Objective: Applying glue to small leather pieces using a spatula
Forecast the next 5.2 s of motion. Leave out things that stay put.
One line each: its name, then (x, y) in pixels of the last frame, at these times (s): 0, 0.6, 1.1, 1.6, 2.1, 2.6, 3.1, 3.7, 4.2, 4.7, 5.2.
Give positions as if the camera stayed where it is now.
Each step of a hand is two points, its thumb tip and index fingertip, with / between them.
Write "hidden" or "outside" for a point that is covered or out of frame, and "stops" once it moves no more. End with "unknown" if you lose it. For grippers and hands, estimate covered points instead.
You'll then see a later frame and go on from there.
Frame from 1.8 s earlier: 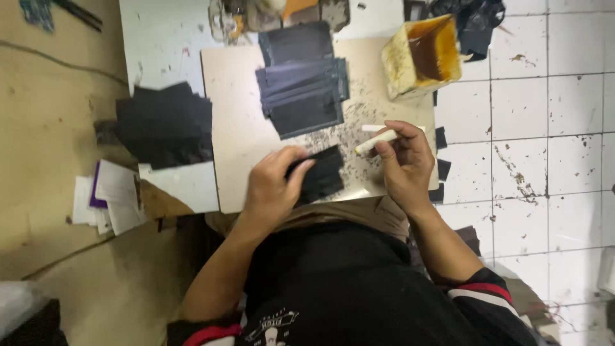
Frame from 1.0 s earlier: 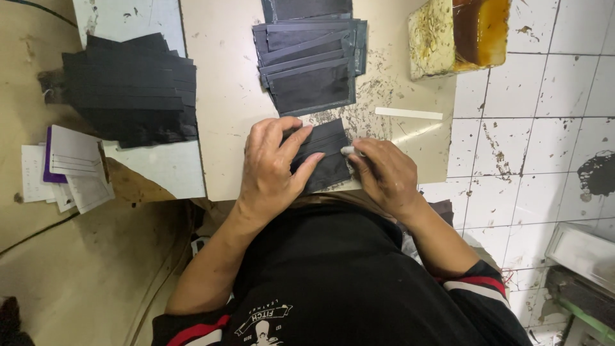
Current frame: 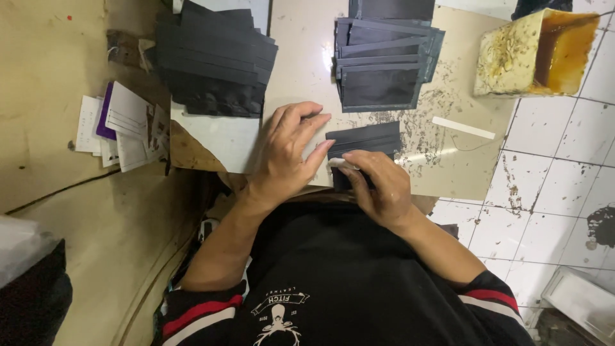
white glue spatula: (343, 163) (429, 158) (430, 134) (427, 125) (425, 123) (596, 88) (569, 54) (572, 150) (416, 150) (436, 168) (507, 219)
black leather piece: (365, 149) (365, 149) (334, 107) outside outside stops
black leather piece: hidden hidden hidden hidden hidden (224, 79) (309, 151) (378, 151) (369, 149) (370, 150) (360, 147)
left hand: (332, 142)/(329, 119) (336, 141)/(333, 122) (323, 85)/(320, 84) outside outside (212, 80)/(203, 37) (298, 144)/(298, 132) (382, 147)/(381, 119) (372, 151)/(371, 130) (371, 152)/(371, 131) (335, 133)/(332, 113)
right hand: (343, 168)/(345, 157) (437, 156)/(455, 145) (435, 137)/(453, 125) (431, 133)/(441, 116) (430, 129)/(445, 110) outside (579, 46)/(576, 34) (567, 162)/(556, 154) (420, 149)/(424, 135) (438, 172)/(436, 154) (523, 228)/(539, 214)

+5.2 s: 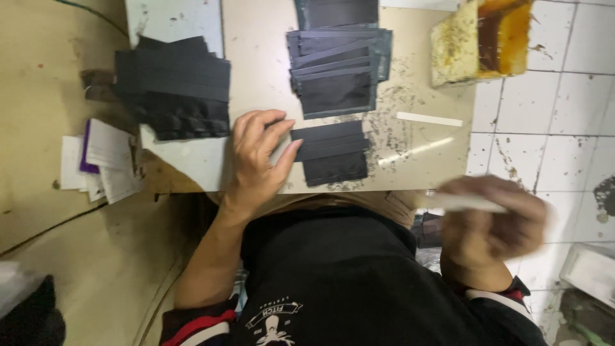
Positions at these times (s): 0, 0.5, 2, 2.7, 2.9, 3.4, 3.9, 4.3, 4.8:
white glue spatula: (463, 202) (310, 159) (391, 130) (382, 124) (382, 123) (380, 130) (394, 122) (396, 129) (414, 144)
black leather piece: (332, 153) (332, 153) (336, 164) outside outside outside stops
black leather piece: hidden hidden hidden hidden hidden (190, 133) (190, 133) (198, 151) (343, 202)
left hand: (300, 140)/(293, 121) (296, 140)/(290, 132) (305, 145)/(295, 144) outside outside (195, 59)/(183, 42) (207, 142)/(191, 103) (208, 137)/(183, 100) (332, 169)/(330, 159)
right hand: (478, 208)/(492, 193) (316, 161)/(316, 151) (399, 131)/(407, 119) (390, 127)/(396, 112) (392, 127)/(395, 112) (386, 131)/(393, 118) (409, 116)/(411, 104) (407, 124)/(410, 110) (424, 142)/(432, 125)

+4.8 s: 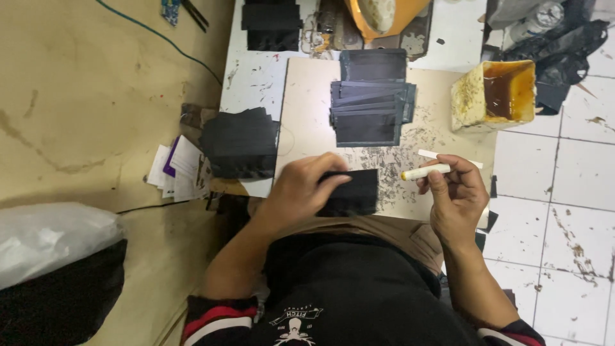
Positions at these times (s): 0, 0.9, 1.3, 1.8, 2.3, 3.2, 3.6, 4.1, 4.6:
white glue spatula: (425, 172) (396, 178) (427, 202) (393, 219) (336, 184) (410, 160) (394, 160) (396, 155) (400, 155)
black leather piece: (348, 192) (366, 174) (364, 176) (350, 175) (350, 175) (358, 188) (267, 68) (265, 59) (265, 59)
left hand: (349, 180)/(347, 171) (366, 179)/(363, 164) (364, 179)/(361, 164) (326, 168)/(324, 154) (325, 170)/(323, 157) (344, 178)/(342, 164) (241, 44)/(246, 41) (241, 40)/(244, 33) (248, 155)/(236, 133)
right hand: (433, 170)/(441, 157) (397, 182)/(400, 170) (434, 208)/(438, 192) (394, 223)/(407, 217) (340, 187)/(339, 178) (418, 160)/(428, 151) (398, 161)/(408, 151) (402, 156)/(409, 144) (410, 152)/(414, 145)

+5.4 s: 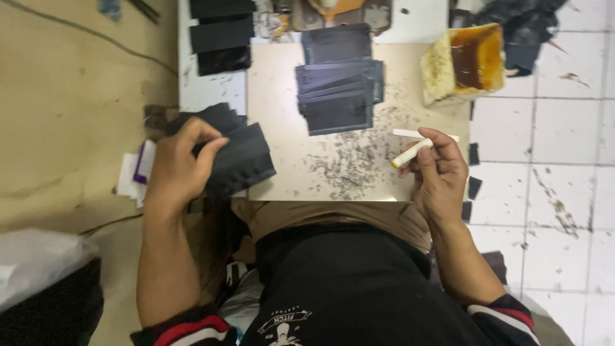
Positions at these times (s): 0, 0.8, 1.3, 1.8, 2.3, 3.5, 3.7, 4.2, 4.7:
white glue spatula: (411, 153) (406, 162) (375, 164) (369, 171) (473, 207) (358, 191) (431, 185) (403, 149) (389, 156)
black leather piece: (236, 160) (343, 173) (343, 166) (342, 167) (336, 169) (336, 169) (336, 169) (341, 176) (223, 85)
left hand: (224, 141)/(218, 139) (340, 154)/(337, 150) (340, 163)/(335, 140) (341, 162)/(334, 141) (312, 156)/(301, 132) (302, 156)/(297, 139) (297, 149)/(297, 136) (332, 169)/(323, 155) (204, 57)/(205, 54)
right hand: (426, 146)/(426, 130) (409, 161)/(419, 144) (374, 168)/(377, 158) (370, 174)/(368, 163) (480, 209)/(506, 207) (362, 190)/(363, 177) (440, 186)/(457, 175) (408, 149)/(421, 141) (392, 156)/(402, 145)

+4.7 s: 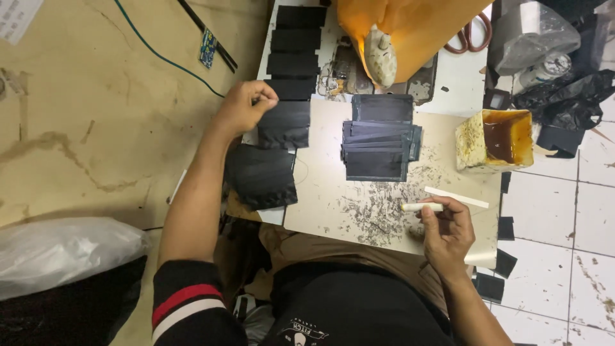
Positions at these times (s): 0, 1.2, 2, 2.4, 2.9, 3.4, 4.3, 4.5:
dark leather panel with glossy edges: (382, 109) (382, 109) (382, 109) (382, 109) (398, 107) (394, 94) (389, 103) (388, 103)
left hand: (275, 102)/(277, 100) (370, 168)/(372, 145) (372, 145)/(371, 133) (367, 109)/(365, 87) (380, 113)/(381, 110) (377, 105)/(377, 96) (371, 102)/(366, 82) (367, 107)/(361, 82)
right hand: (425, 207)/(435, 199) (424, 206)/(434, 198) (421, 208)/(430, 199) (421, 205)/(430, 196) (419, 205)/(427, 197) (416, 205)/(426, 195) stops

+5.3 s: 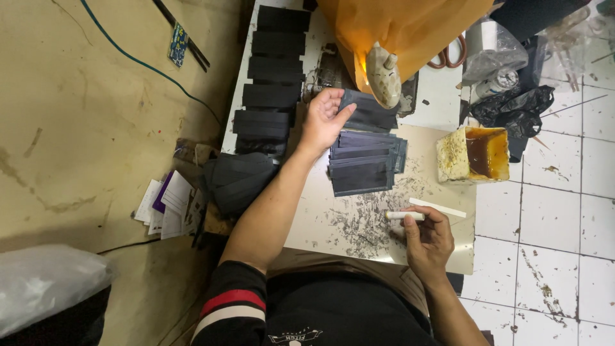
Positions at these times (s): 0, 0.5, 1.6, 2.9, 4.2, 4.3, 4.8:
white glue spatula: (405, 215) (405, 215) (411, 221) (408, 220) (412, 219) (434, 216) (500, 158)
dark leather panel with glossy edges: (369, 111) (379, 130) (338, 212) stops
dark leather panel with glossy edges: (362, 177) (362, 177) (362, 177) (373, 166) (323, 221) stops
left hand: (351, 106)/(344, 93) (361, 120)/(354, 103) (356, 178)/(357, 154) (364, 182)/(376, 172) (321, 216)/(331, 201) (323, 217)/(330, 198) (319, 225)/(324, 199)
right hand: (405, 216)/(415, 208) (410, 216)/(420, 208) (413, 223)/(426, 211) (408, 225)/(417, 213) (415, 220)/(426, 209) (440, 219)/(454, 209) (500, 158)/(515, 146)

